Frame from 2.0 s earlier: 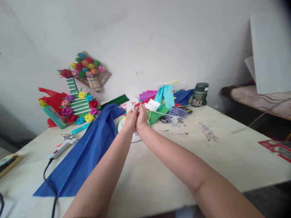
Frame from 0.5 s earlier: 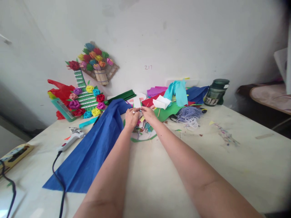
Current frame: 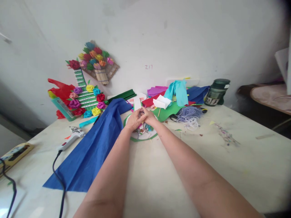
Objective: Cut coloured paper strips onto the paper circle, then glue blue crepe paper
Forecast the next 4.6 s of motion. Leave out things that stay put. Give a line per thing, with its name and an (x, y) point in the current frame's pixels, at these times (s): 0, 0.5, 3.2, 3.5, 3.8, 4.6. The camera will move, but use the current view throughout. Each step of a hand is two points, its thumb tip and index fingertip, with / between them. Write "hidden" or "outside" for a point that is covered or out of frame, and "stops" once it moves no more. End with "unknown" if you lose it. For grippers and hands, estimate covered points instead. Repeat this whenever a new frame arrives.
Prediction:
left hand: (145, 115)/(143, 109) (147, 119)/(144, 114) (136, 106)/(139, 106) (147, 106)/(148, 103) (161, 110)/(161, 104) (167, 120)/(168, 121)

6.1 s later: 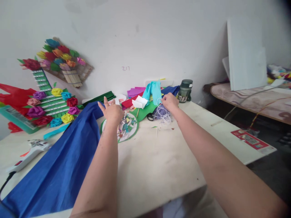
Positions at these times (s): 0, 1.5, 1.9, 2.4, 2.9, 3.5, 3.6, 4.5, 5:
tangle of white string: (163, 115) (159, 115) (159, 112) (158, 120) (161, 120) (163, 124) (160, 113) (160, 109) (160, 107)
left hand: (124, 110)/(124, 108) (155, 118)/(154, 119) (138, 109)/(135, 110) (142, 110)/(139, 111) (122, 111)/(120, 110) (126, 108)/(125, 107) (136, 108)/(136, 108) (160, 120)/(164, 118) (158, 119)/(160, 117)
right hand: (162, 99)/(162, 100) (159, 121)/(158, 120) (162, 116)/(161, 117) (147, 115)/(145, 114) (154, 109)/(154, 109) (156, 123)/(154, 124) (158, 126)/(155, 127) (161, 109)/(156, 107) (166, 110)/(162, 111)

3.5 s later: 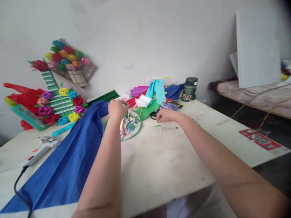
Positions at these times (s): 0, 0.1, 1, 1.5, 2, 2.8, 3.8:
tangle of white string: (166, 122) (164, 111) (163, 108) (164, 106) (165, 110) (166, 107) (166, 107)
small bunch of tiny paper trimmings: (196, 124) (196, 124) (196, 124) (196, 124) (196, 124) (196, 124) (180, 129)
left hand: (129, 106)/(128, 105) (139, 107)/(139, 106) (164, 119)/(167, 116) (162, 117)/(164, 116) (161, 111)/(163, 109) (165, 115)/(169, 109) (167, 109)/(169, 110)
right hand: (160, 122)/(158, 122) (161, 124)/(159, 125) (165, 108)/(160, 106) (170, 108)/(166, 109) (169, 110)/(168, 112) unknown

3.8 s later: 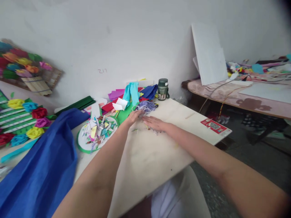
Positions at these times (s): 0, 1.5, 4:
small bunch of tiny paper trimmings: (154, 128) (139, 131) hidden
left hand: (142, 111)/(144, 111) (130, 135)/(130, 126) (117, 116)/(122, 112)
right hand: (142, 123)/(140, 119) (135, 119)/(134, 120) unknown

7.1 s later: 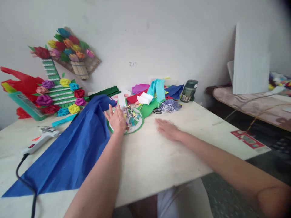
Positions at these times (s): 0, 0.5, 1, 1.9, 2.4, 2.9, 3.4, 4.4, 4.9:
left hand: (119, 110)/(120, 105) (115, 110)/(118, 105) (115, 109)/(119, 106) (127, 134)/(118, 111) (126, 132)/(117, 109) (126, 132)/(117, 111) stops
right hand: (157, 130)/(154, 123) (159, 126)/(155, 120) (128, 123)/(126, 110) (139, 128)/(142, 125) (133, 132)/(135, 128) (134, 127)/(134, 128) (131, 127)/(132, 126) (132, 134)/(131, 135) (132, 118)/(131, 118)

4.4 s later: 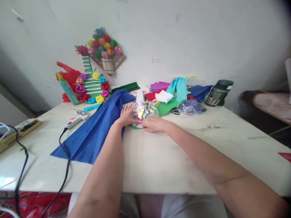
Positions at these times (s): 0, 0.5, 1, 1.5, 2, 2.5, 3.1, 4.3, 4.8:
left hand: (141, 122)/(136, 104) (141, 124)/(135, 104) (141, 122)/(136, 103) (142, 116)/(136, 102) (139, 112)/(134, 100) (138, 111)/(134, 101) (133, 106)/(132, 99) stops
right hand: (147, 128)/(145, 130) (149, 113)/(147, 113) (145, 101)/(144, 101) (143, 99)/(144, 99) (150, 126)/(148, 127) (149, 126)/(146, 126) (146, 102)/(144, 100) (145, 113)/(144, 114) (144, 103)/(144, 102)

